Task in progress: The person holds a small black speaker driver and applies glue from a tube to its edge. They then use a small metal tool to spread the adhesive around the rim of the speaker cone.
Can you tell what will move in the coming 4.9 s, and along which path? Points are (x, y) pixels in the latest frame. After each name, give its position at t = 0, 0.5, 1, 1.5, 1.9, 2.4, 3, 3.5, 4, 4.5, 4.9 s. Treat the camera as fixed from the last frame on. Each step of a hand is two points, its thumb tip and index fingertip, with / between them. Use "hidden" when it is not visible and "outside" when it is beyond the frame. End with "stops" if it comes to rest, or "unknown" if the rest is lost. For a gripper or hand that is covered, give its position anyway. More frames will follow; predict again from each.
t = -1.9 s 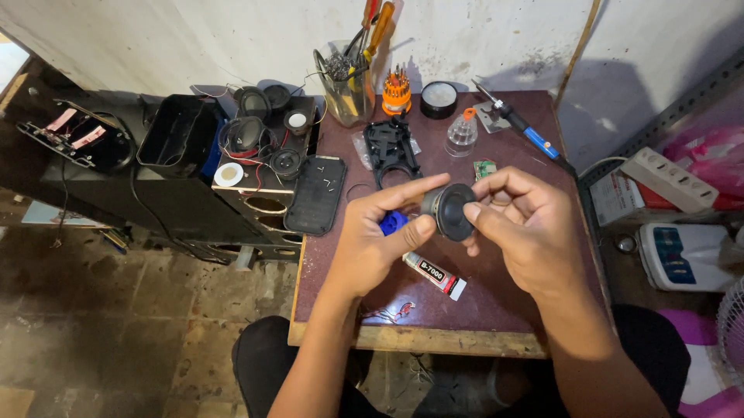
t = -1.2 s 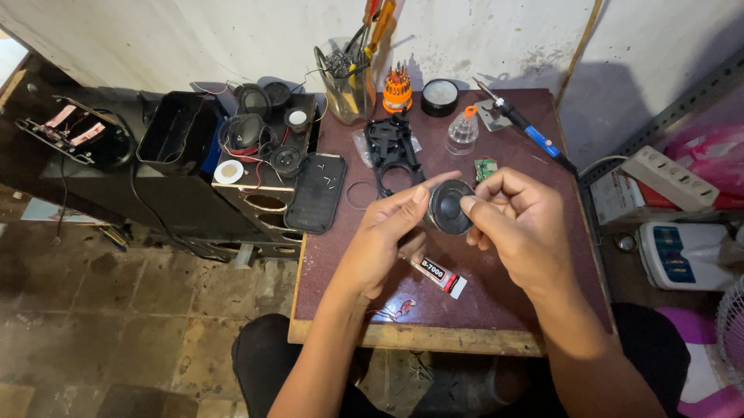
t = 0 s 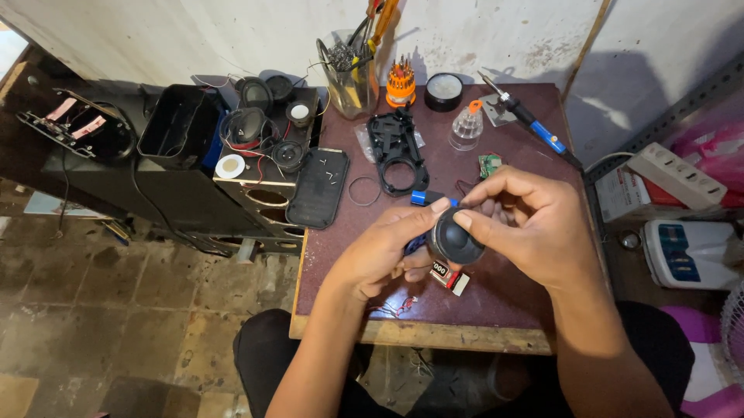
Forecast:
small black speaker driver: (457, 236) (452, 235) (447, 227) (436, 203) (437, 201) (434, 193) (426, 187) (433, 193) (430, 194) (443, 211) (440, 214)
round blue plastic disc: (415, 243) (412, 242) (407, 239) (400, 229) (405, 231) (399, 227) (393, 223) (394, 223) (396, 224) (405, 232) (368, 205)
left hand: (445, 207)/(452, 237) (443, 204)/(451, 236) (434, 198)/(442, 232) (415, 178)/(452, 181) (417, 180)/(452, 177) (408, 175)/(441, 170) (397, 168)/(435, 165) (408, 177)/(441, 171) (402, 170)/(440, 169) (414, 182)/(455, 184) (394, 174)/(417, 194)
right hand: (460, 220)/(465, 204) (461, 218)/(465, 200) (483, 190)/(474, 183) (438, 227)/(447, 196) (427, 230)/(441, 192) (420, 239)/(428, 199) (431, 231)/(441, 200) (427, 237)/(442, 178) (419, 240)/(455, 167) (435, 225)/(474, 165) (429, 231)/(473, 164)

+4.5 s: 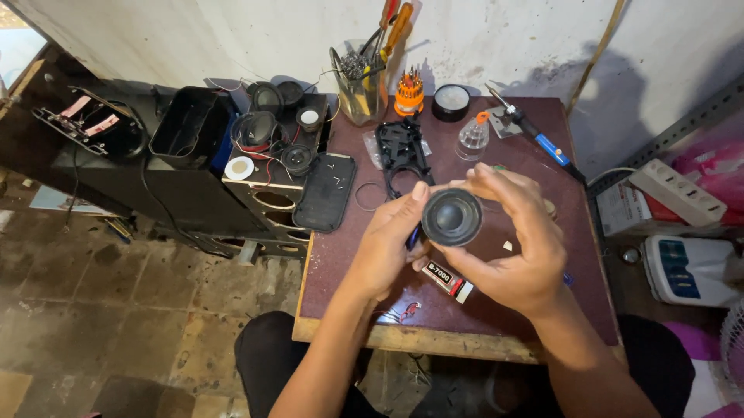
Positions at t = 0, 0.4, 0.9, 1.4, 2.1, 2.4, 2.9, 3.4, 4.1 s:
small black speaker driver: (451, 217) (449, 219) (449, 217) (450, 218) (452, 214) (450, 213) (447, 214) (466, 189) (487, 178)
round blue plastic disc: (413, 237) (379, 209) (376, 218) (372, 219) (374, 216) (373, 216) (380, 221) (346, 201) (389, 239)
left hand: (424, 187)/(463, 192) (405, 179)/(426, 200) (417, 201)/(424, 202) (415, 206)/(422, 208) (418, 210)/(425, 208) (419, 202)/(420, 206) (425, 205)/(422, 207) (379, 182)/(384, 196) (395, 252)/(390, 240)
right hand: (443, 231)/(484, 173) (437, 236)/(483, 172) (438, 237)/(482, 170) (439, 234)/(477, 171) (444, 228)/(474, 170) (443, 228)/(476, 167) (441, 228)/(468, 166) (452, 207)/(491, 142) (470, 192)/(516, 137)

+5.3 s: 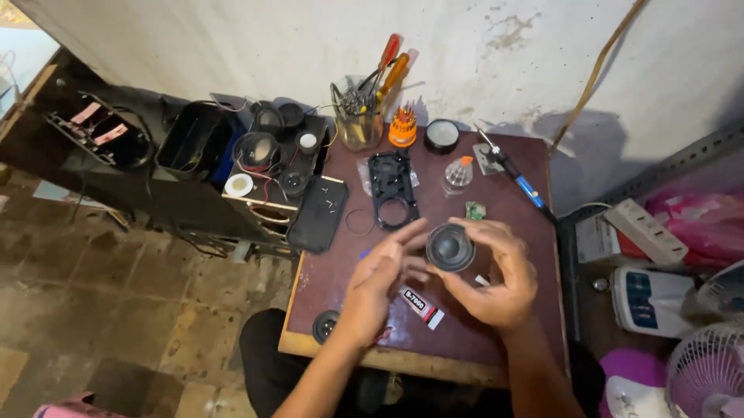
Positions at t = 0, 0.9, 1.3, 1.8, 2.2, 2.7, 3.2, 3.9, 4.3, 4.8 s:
small black speaker driver: (450, 247) (430, 260) (432, 265) (434, 270) (435, 270) (439, 272) (432, 267) (440, 272) (431, 268) (443, 278)
left hand: (399, 249)/(424, 223) (402, 259)/(426, 233) (405, 259)/(431, 236) (408, 262)/(434, 239) (406, 259)/(432, 236) (411, 263)/(436, 241) (404, 259)/(428, 236) (412, 267)/(433, 243) (406, 261)/(433, 235) (419, 266)/(446, 237)
right hand: (435, 265)/(471, 232) (418, 297)/(421, 271) (425, 303)/(444, 271) (419, 311)/(438, 266) (423, 310)/(437, 271) (416, 317)/(431, 271) (426, 318)/(441, 278) (414, 319)/(430, 274) (424, 313)/(449, 268) (424, 298)/(461, 250)

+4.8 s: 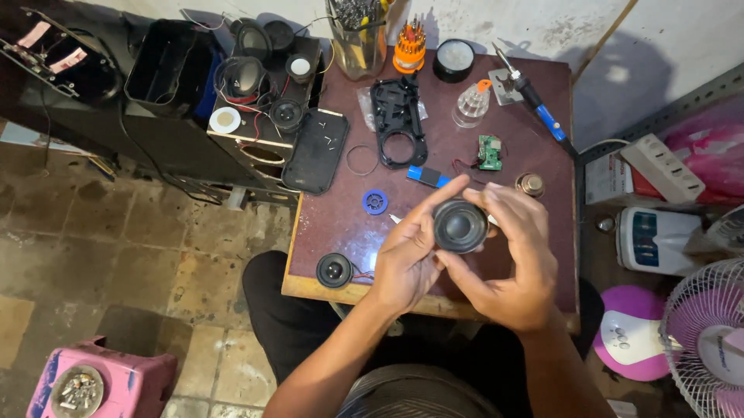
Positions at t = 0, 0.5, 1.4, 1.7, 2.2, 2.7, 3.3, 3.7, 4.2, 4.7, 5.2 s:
small black speaker driver: (459, 225) (462, 230) (468, 237) (470, 230) (471, 227) (476, 227) stops
left hand: (432, 212)/(461, 180) (434, 218)/(465, 186) (442, 219)/(475, 186) (437, 212)/(455, 182) (451, 222)/(447, 209) (448, 224)/(451, 215) (453, 226)/(460, 213) (451, 222)/(455, 209) (461, 223)/(453, 214) (436, 212)/(449, 206) (450, 216)/(453, 208)
right hand: (438, 248)/(485, 193) (438, 250)/(447, 222) (446, 241)/(487, 199) (448, 237)/(491, 195) (452, 235)/(496, 192) (450, 238)/(498, 196) (452, 240)/(502, 193) (450, 242)/(502, 194) (450, 237)/(497, 195) (449, 246)/(500, 194) (453, 251)/(508, 188)

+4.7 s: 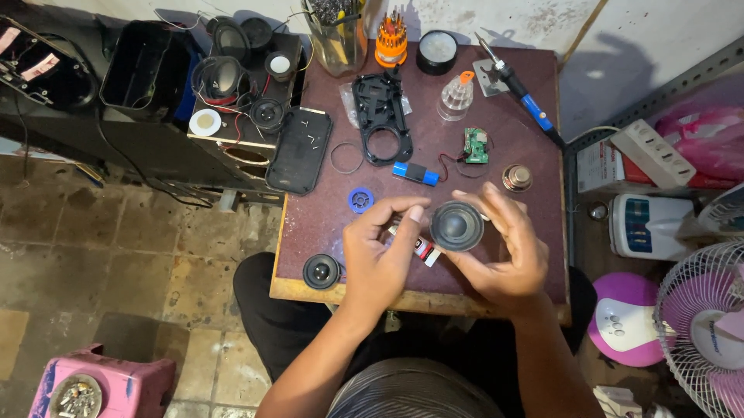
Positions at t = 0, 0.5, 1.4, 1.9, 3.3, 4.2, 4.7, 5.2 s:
small black speaker driver: (457, 226) (461, 226) (462, 224) (461, 229) (460, 226) (414, 203) (356, 191) (263, 189)
B-7000 glue tube: (417, 245) (417, 245) (417, 245) (417, 245) (417, 245) (417, 245) (417, 245) (384, 238)
left hand: (418, 211)/(430, 204) (432, 214)/(435, 206) (407, 212)/(428, 182) (435, 215)/(450, 191) (427, 220)/(442, 188) (389, 208)/(411, 169) (330, 192)/(352, 157) (215, 194)/(251, 153)
right hand: (434, 244)/(482, 190) (438, 249)/(491, 183) (442, 250)/(487, 180) (442, 245)/(481, 180) (451, 248)/(484, 175) (508, 190)/(519, 152) (459, 200)/(457, 187) (391, 240)/(392, 213)

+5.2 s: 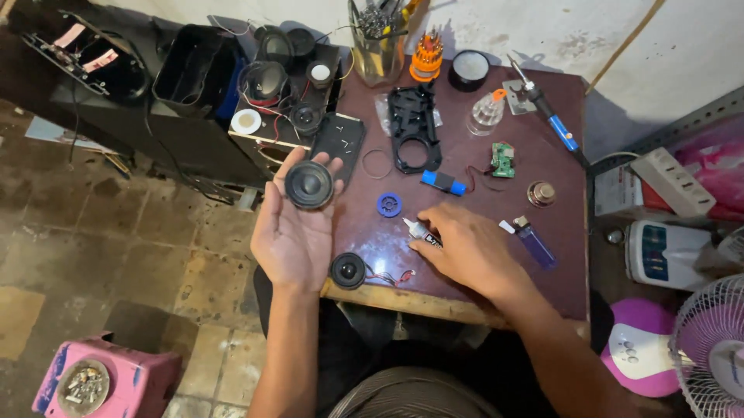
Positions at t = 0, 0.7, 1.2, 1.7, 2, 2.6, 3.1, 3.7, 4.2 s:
small black speaker driver: (309, 185) (376, 214) (441, 228) (447, 229) (426, 218) (345, 189) (339, 189) (358, 193) (360, 191)
B-7000 glue tube: (427, 236) (462, 235) (511, 244) (507, 250) (499, 255) (487, 264) stops
left hand: (267, 186)/(300, 150) (400, 236)/(383, 186) (469, 259)/(457, 202) (470, 256)/(461, 198) (446, 244)/(436, 189) (368, 208)/(351, 164) (360, 207)/(344, 167) (377, 213)/(358, 168) (380, 210)/(366, 170)
right hand: (419, 245)/(422, 219) (457, 244)/(464, 225) (501, 252)/(508, 231) (496, 259)/(501, 241) (489, 260)/(495, 241) (481, 246)/(488, 235) (561, 202)/(567, 197) (516, 215)/(513, 205) (418, 9)/(407, 4)

